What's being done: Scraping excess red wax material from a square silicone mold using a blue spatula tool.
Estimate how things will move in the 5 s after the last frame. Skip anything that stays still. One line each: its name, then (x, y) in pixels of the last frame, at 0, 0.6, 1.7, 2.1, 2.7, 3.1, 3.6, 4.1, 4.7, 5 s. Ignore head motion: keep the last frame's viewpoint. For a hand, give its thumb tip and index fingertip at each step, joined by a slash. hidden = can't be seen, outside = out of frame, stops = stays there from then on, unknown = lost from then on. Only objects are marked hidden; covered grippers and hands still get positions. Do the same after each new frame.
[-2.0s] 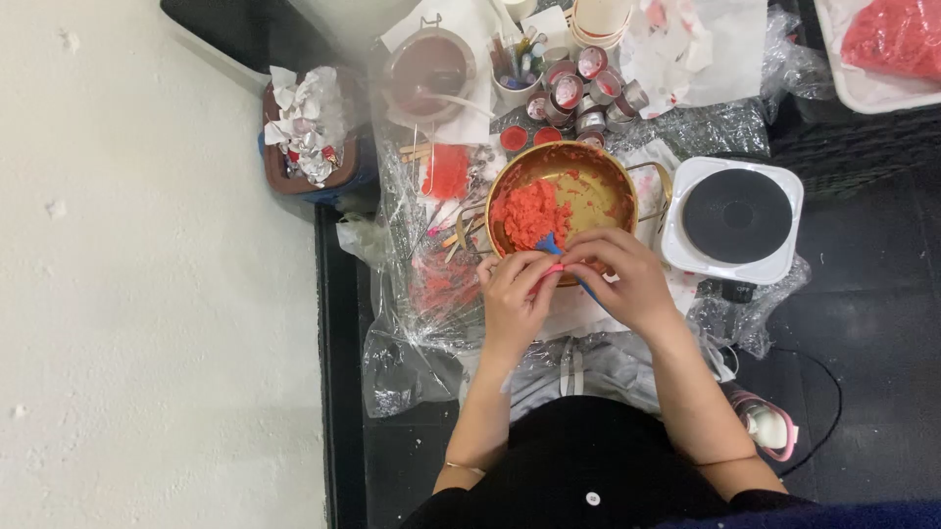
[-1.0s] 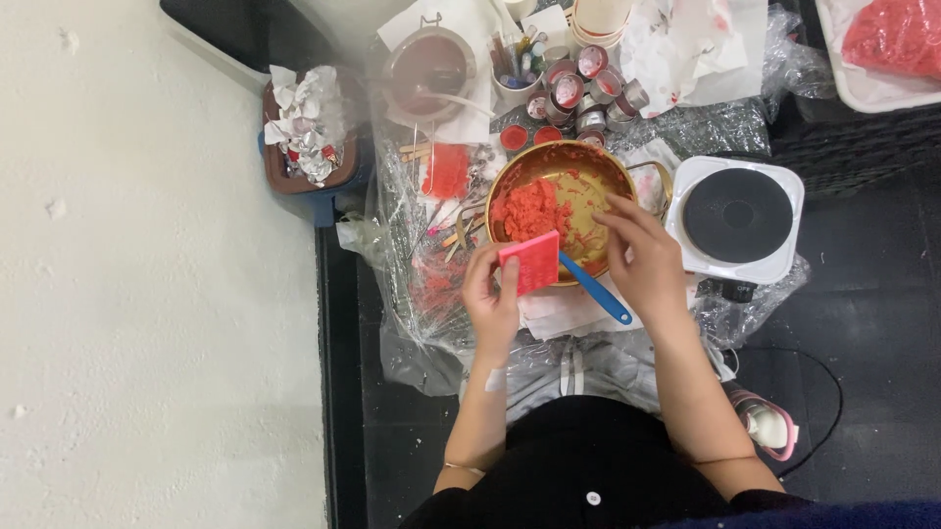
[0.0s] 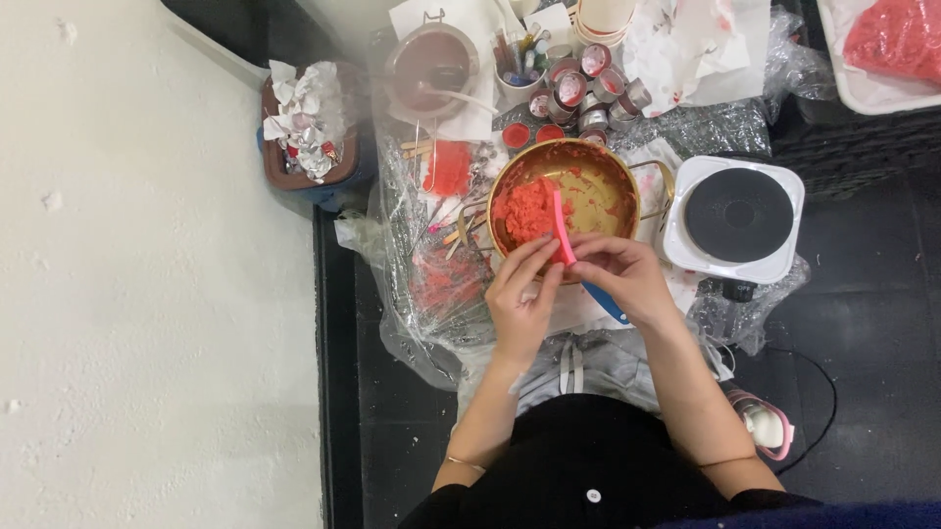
pink square silicone mold: (562, 232) (569, 240) (573, 241) (573, 238) (573, 230) (571, 232) (566, 244) (560, 246) stops
left hand: (558, 265)/(551, 242) (570, 268)/(562, 244) (564, 271)/(560, 267) (555, 268)/(558, 268) (551, 262)/(552, 265) (549, 260)/(552, 260) (537, 255)/(544, 249) (550, 256)/(547, 247) (536, 252)/(539, 250) (538, 257)/(548, 249)
right hand: (578, 269)/(575, 257) (580, 261)/(573, 255) (574, 277)/(568, 270) (571, 272)/(566, 268) (569, 271)/(568, 260) (570, 269)/(569, 260) (579, 264)/(575, 258) (582, 266)/(576, 261) (589, 258)/(586, 255) (592, 255)/(588, 252)

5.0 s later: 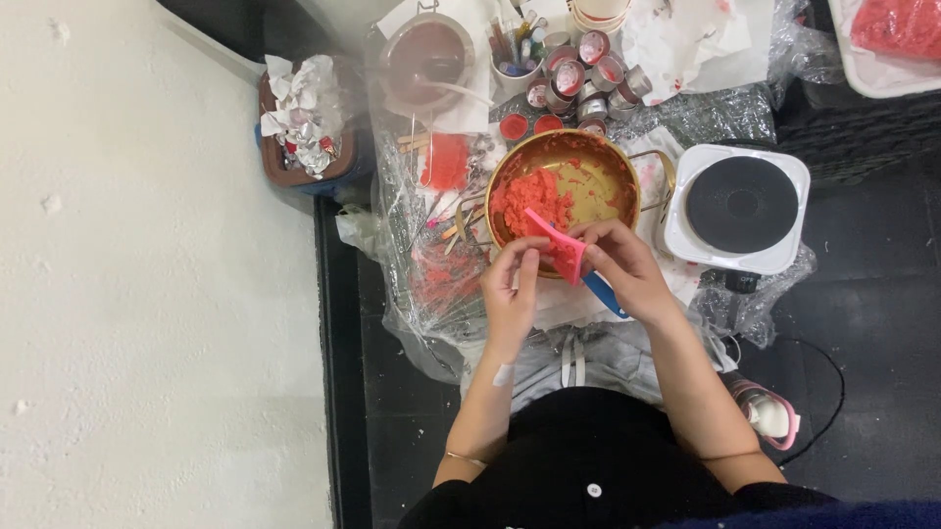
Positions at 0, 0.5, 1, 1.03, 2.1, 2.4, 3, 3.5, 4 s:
pink square silicone mold: (560, 247) (561, 248) (566, 243) (566, 243) (547, 228) (551, 225) (557, 230) (534, 250) (528, 247)
left hand: (535, 252)/(545, 243) (542, 260)/(534, 234) (566, 272)/(543, 239) (566, 273)/(543, 239) (544, 243)/(522, 208) (540, 239)/(504, 200) (556, 256)/(506, 205) (559, 255)/(550, 237) (539, 251)/(532, 230)
right hand: (590, 249)/(587, 246) (594, 244)/(593, 245) (596, 243)/(595, 242) (597, 243)/(596, 241) (595, 234)/(592, 229) (584, 233)/(585, 221) (598, 239)/(596, 219) (581, 247)/(579, 239) (591, 222)/(584, 198)

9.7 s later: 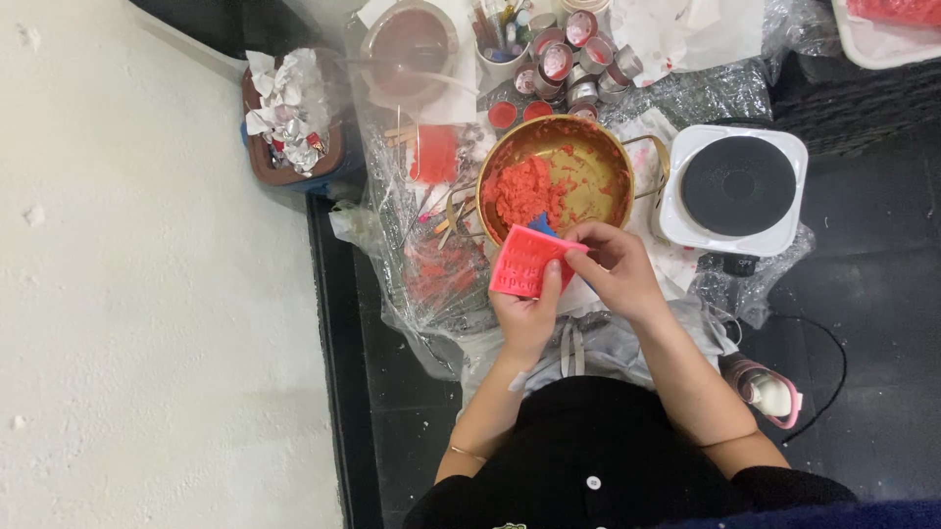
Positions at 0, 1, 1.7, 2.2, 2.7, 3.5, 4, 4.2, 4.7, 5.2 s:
pink square silicone mold: (535, 263) (534, 264) (524, 258) (518, 262) (529, 238) (527, 232) (531, 222) (542, 217) (535, 222) (529, 234)
left hand: (554, 264)/(534, 246) (551, 264)/(535, 245) (545, 259)/(535, 244) (549, 259)/(525, 240) (507, 253)/(500, 223) (500, 250)/(496, 219) (526, 259)/(495, 218) (522, 260)/(507, 224) (534, 262)/(518, 222) (538, 268)/(535, 254)
right hand: (570, 255)/(565, 246) (564, 257)/(563, 246) (567, 245)/(565, 231) (561, 253)/(562, 241) (581, 236)/(576, 224) (582, 237)/(584, 205) (579, 246)/(576, 221) (585, 238)/(585, 212) (548, 261)/(553, 243) (554, 263)/(558, 247)

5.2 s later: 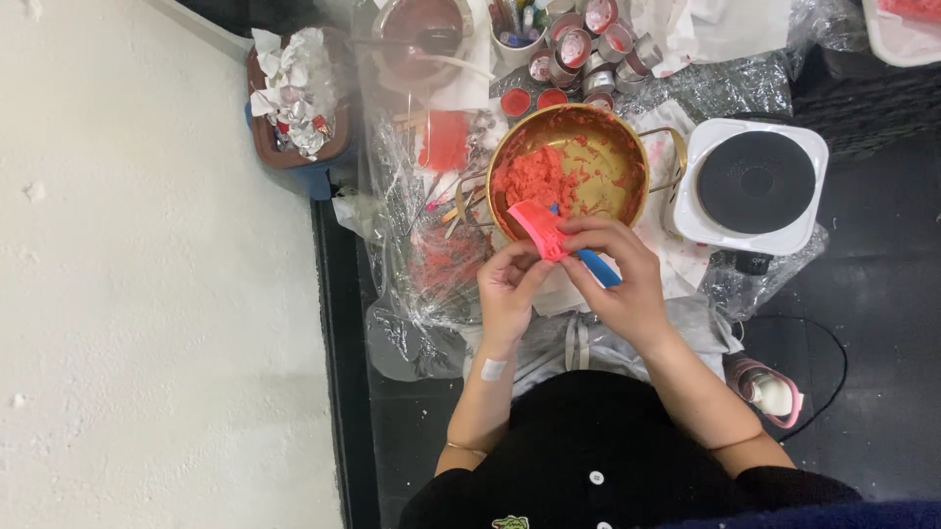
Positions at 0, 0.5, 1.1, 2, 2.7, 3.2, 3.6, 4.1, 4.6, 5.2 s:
pink square silicone mold: (540, 229) (536, 235) (539, 238) (539, 229) (526, 226) (446, 227) (460, 232) (484, 242) (432, 245) (492, 228)
small red wax piece: hidden hidden hidden hidden hidden (567, 177) (624, 85) (705, 14) (641, 61) hidden
left hand: (547, 264)/(544, 250) (546, 264)/(546, 252) (550, 264)/(550, 251) (556, 262)/(551, 249) (512, 250)/(514, 235) (421, 251)/(423, 239) (427, 254)/(431, 242) (436, 262)/(446, 246) (385, 263)/(400, 235) (452, 251)/(452, 236)
right hand: (565, 260)/(570, 244) (560, 267)/(565, 246) (564, 259)/(568, 238) (570, 257)/(575, 243) (579, 254)/(582, 243) (569, 186)/(573, 174) (626, 85)/(636, 81) (718, 27)/(733, 9) (653, 68)/(663, 57) (601, 194)/(569, 176)

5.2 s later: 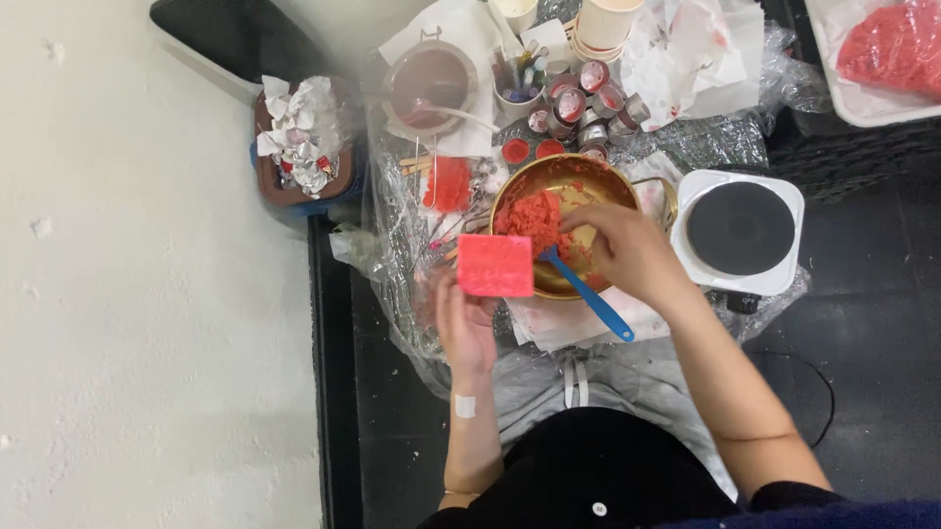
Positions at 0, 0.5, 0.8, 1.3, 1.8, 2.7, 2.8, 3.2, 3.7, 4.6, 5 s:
pink square silicone mold: (496, 266) (562, 250) (568, 253) (576, 262) (575, 266) (575, 266) (575, 264) (568, 263) (566, 264) (535, 277) (544, 280)
left hand: (458, 288)/(457, 273) (538, 290)/(531, 270) (550, 300)/(536, 280) (548, 299)/(548, 291) (542, 295)/(544, 288) (548, 300)/(540, 290) (551, 301)/(544, 294) (554, 302)/(554, 290) (552, 301)/(558, 293) (553, 304)/(544, 298) (551, 303)/(548, 297)
right hand: (597, 234)/(568, 218) (594, 287)/(592, 221) (572, 297)/(587, 224) (572, 299)/(569, 265) (572, 301)/(570, 268) (572, 298)/(569, 271) (571, 298)/(570, 270) (580, 291)/(566, 270) (572, 292)/(565, 264) (570, 292)/(566, 279) (573, 287)/(570, 276)

